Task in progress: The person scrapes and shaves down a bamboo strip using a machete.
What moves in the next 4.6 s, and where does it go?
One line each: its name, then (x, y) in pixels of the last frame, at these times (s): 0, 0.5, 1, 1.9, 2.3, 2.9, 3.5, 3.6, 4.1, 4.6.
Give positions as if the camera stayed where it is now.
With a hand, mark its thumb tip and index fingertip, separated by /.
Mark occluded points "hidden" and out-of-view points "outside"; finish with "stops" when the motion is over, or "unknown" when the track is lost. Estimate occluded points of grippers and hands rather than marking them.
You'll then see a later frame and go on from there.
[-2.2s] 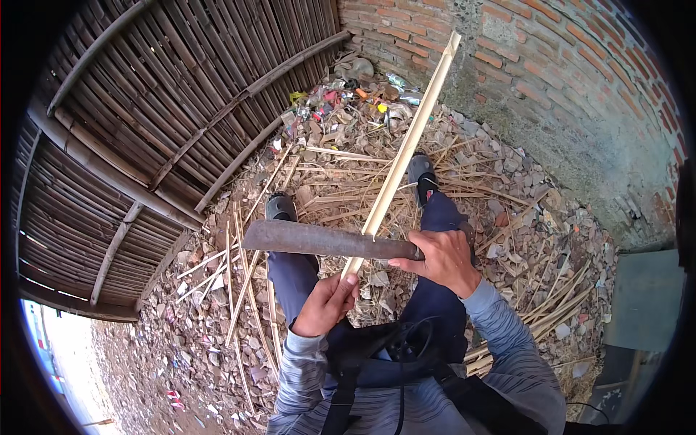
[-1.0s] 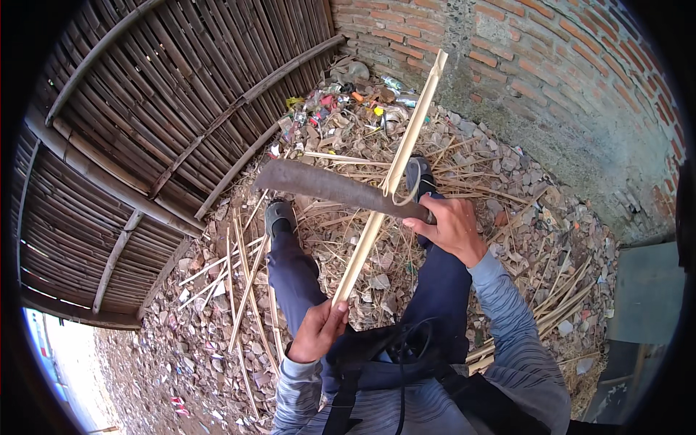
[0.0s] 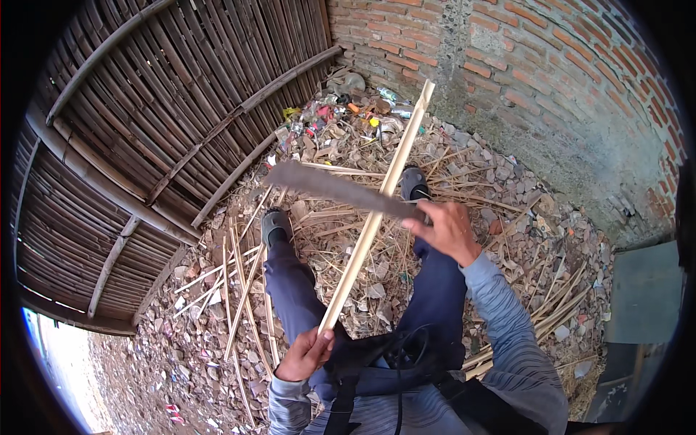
machete: (359, 196) (402, 143) (437, 137) (332, 261) (332, 254) (341, 212) (318, 258) (322, 248) (339, 191) (372, 135)
long bamboo strip: (378, 211) (380, 224) (394, 213) (393, 182) (393, 183) (389, 194) (381, 190) (383, 194) (376, 215) (377, 230)
left hand: (329, 331)/(329, 349) (328, 337)/(331, 356) (349, 333)/(327, 324) (358, 302)/(345, 301) (362, 296)/(351, 308) (358, 309)/(354, 313) (348, 313)/(344, 324) (351, 316)/(346, 327) (344, 329)/(338, 341) (341, 338)/(334, 348)
right hand: (405, 225)/(420, 214) (409, 206)/(408, 210) (406, 204)/(411, 212) (400, 272)/(402, 258) (403, 263)/(399, 246) (408, 240)/(407, 228) (392, 256)/(389, 241) (400, 250)/(395, 237) (404, 222)/(402, 210) (413, 190)/(413, 177)

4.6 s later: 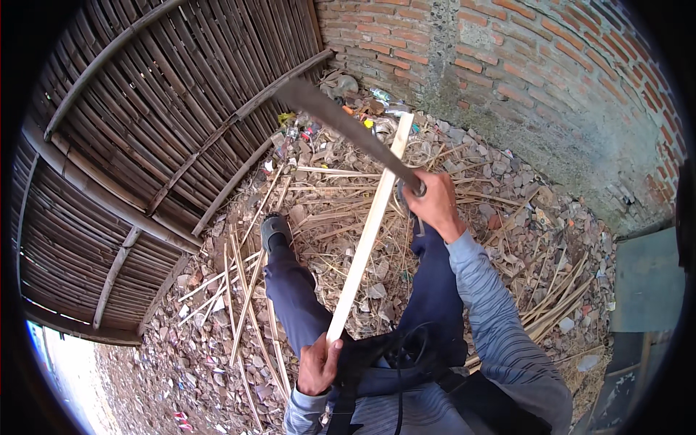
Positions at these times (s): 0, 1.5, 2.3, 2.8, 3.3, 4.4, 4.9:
machete: (361, 137) (324, 271) (316, 280) (312, 278) (319, 257) (350, 188) (392, 134)
long bamboo strip: (371, 231) (348, 195) (369, 199) (367, 191) (367, 197) (365, 233) (365, 256)
left hand: (339, 339)/(333, 349) (337, 307)/(338, 296) (341, 300)/(334, 292) (337, 297)/(334, 298) (337, 306)/(333, 311) (328, 340)/(326, 341) (321, 355)/(317, 354)
right hand: (405, 189)/(404, 176) (370, 301)/(386, 275) (365, 301)/(383, 278) (362, 298)/(379, 275) (369, 281)/(384, 261) (395, 221)/(409, 207) (422, 179)/(429, 179)

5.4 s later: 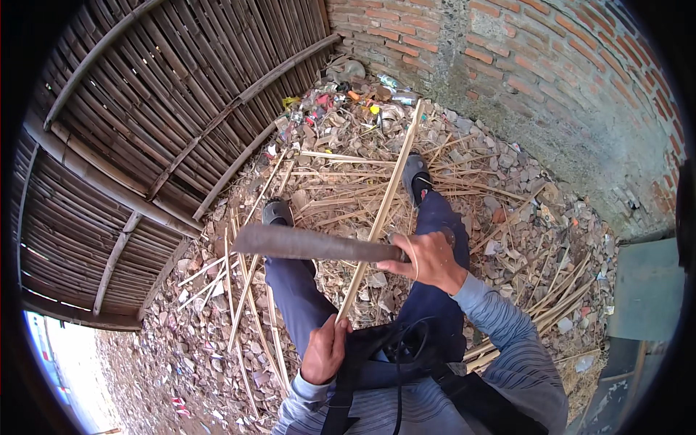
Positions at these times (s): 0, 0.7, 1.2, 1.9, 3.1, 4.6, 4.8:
machete: (332, 248) (331, 266) (334, 245) (343, 180) (363, 147) (311, 280) (309, 287)
long bamboo strip: (382, 213) (380, 210) (375, 218) (366, 205) (356, 210) (361, 188) (367, 186)
left hand: (343, 321)/(346, 329) (344, 318)/(346, 323) (340, 327)/(337, 326) (330, 321)/(331, 324) (328, 325)/(323, 323) (340, 305)/(328, 287) (348, 307)/(335, 288)
right hand: (380, 268)/(400, 247) (376, 282)/(393, 257) (384, 257)/(400, 234) (392, 216)/(404, 207) (400, 181)/(409, 172) (367, 291)/(380, 261) (366, 297)/(380, 266)

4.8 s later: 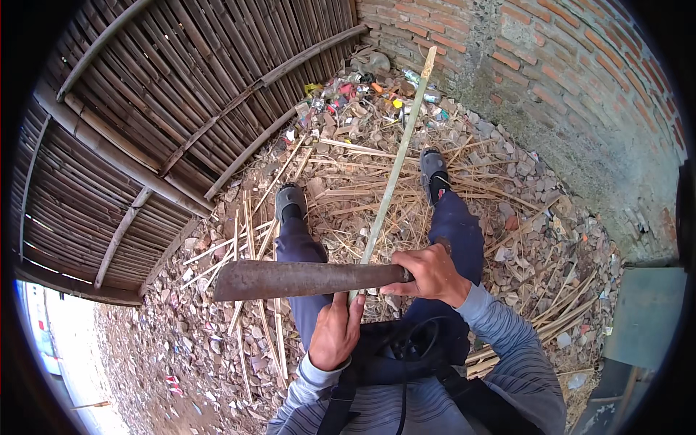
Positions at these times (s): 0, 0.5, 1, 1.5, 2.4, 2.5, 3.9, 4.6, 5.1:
machete: (324, 278) (322, 278) (323, 265) (323, 259) (325, 257) (324, 271) (401, 116) (324, 274) (329, 255)
long bamboo strip: (393, 181) (386, 178) (372, 174) (374, 176) (388, 188) (390, 188) (391, 223) (387, 176) (393, 187)
left hand: (362, 301)/(350, 281) (348, 297)/(344, 290) (346, 289)/(333, 270) (346, 293)/(337, 285) (351, 303)/(345, 305) (351, 303)/(345, 306) (349, 333)/(343, 334) (353, 299)/(351, 298) (358, 309)/(361, 311)
right hand: (382, 293)/(397, 262) (376, 295)/(396, 268) (372, 282)/(395, 258) (371, 279)/(398, 257) (376, 271)/(398, 248) (373, 283)/(394, 256) (432, 167)/(434, 160) (377, 287)/(400, 260) (384, 271)/(401, 248)

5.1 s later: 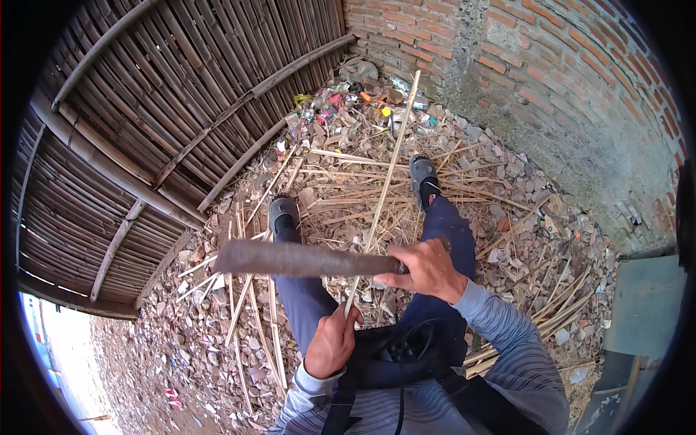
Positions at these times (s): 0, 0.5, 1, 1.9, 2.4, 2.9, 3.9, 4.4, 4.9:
machete: (324, 262) (321, 267) (331, 260) (360, 176) (366, 154) (392, 122) (425, 112) (411, 110) (335, 175)
long bamboo strip: (384, 194) (386, 195) (388, 208) (369, 235) (367, 240) (368, 248) (347, 222) (344, 181) (364, 167)
left hand: (354, 314)/(357, 317) (347, 320)/(351, 318) (350, 328)/(353, 326) (339, 348)/(336, 345) (337, 354)/(336, 350) (335, 360)/(335, 356) (316, 299)/(326, 309) (332, 221)/(335, 232) (354, 202)/(353, 211)
right hand: (378, 276)/(394, 253) (377, 275)/(392, 249) (386, 269)/(400, 243) (402, 208)/(411, 193) (403, 189)/(414, 177) (418, 165)/(423, 162) (391, 149)/(393, 156) (404, 149)/(398, 153) (368, 196)/(382, 191)

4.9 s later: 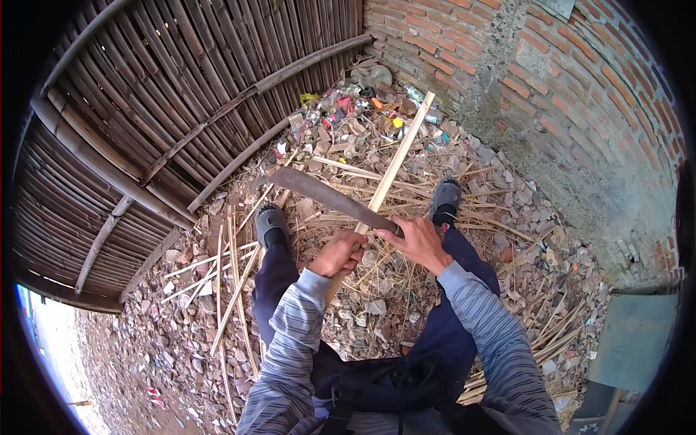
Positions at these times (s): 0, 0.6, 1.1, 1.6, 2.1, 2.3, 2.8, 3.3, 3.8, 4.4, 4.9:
machete: (343, 203) (334, 205) (337, 206) (347, 200) (382, 160) (347, 200) (350, 183) (379, 160) (411, 141) (374, 185) (421, 131)
long bamboo strip: (377, 199) (361, 199) (368, 196) (373, 196) (378, 202) (378, 203) (370, 204) (377, 207) (384, 221) (375, 221) (377, 215)
left hand: (362, 237)/(361, 248) (346, 256)/(351, 241) (348, 262)/(354, 244) (346, 265)/(353, 247) (353, 270)/(355, 259) (352, 270)/(354, 262) (347, 268)/(339, 271) (354, 264)/(346, 270) (354, 276)/(347, 280) (342, 293)/(341, 287) (342, 289)/(333, 294)
right hand: (379, 234)/(394, 226) (371, 222)/(381, 221) (379, 221)/(389, 214) (390, 220)/(392, 211) (419, 202)/(416, 189) (406, 217)/(397, 204) (403, 216)/(394, 200) (418, 201)/(417, 187) (431, 188)/(431, 180) (423, 196)/(419, 181) (438, 180)/(440, 173)

